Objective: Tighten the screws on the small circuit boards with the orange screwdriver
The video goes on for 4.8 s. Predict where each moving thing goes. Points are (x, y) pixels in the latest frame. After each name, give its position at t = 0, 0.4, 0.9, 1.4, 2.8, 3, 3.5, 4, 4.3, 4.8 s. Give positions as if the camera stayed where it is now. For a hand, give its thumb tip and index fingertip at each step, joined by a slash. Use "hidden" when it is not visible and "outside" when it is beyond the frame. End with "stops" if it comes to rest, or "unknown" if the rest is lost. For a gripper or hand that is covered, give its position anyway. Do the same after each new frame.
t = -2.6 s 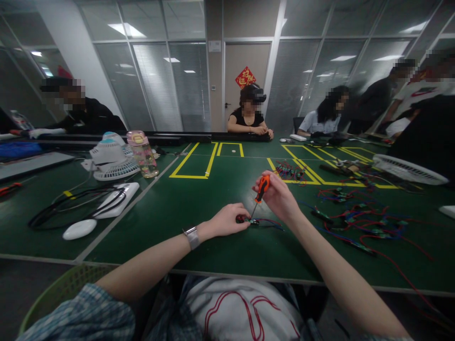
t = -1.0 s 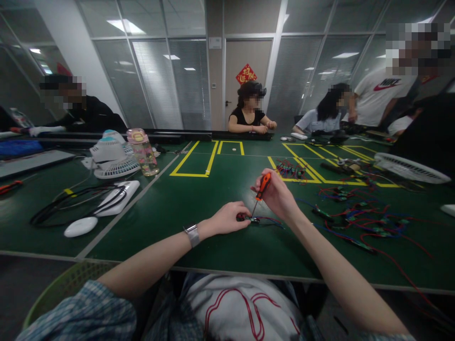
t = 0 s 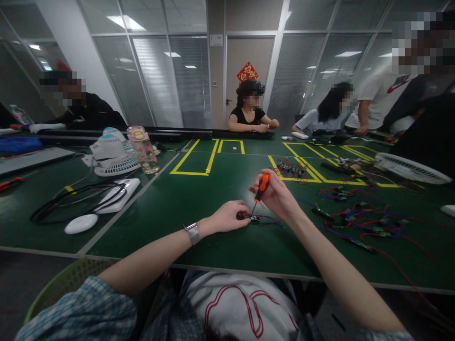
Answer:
right hand: (269, 176)/(263, 172) (270, 178)/(267, 180) (272, 173)/(267, 178) (271, 173)/(265, 174) (268, 175)/(261, 173) (269, 174)/(262, 172) (270, 174)/(263, 169) (270, 172)/(265, 170) stops

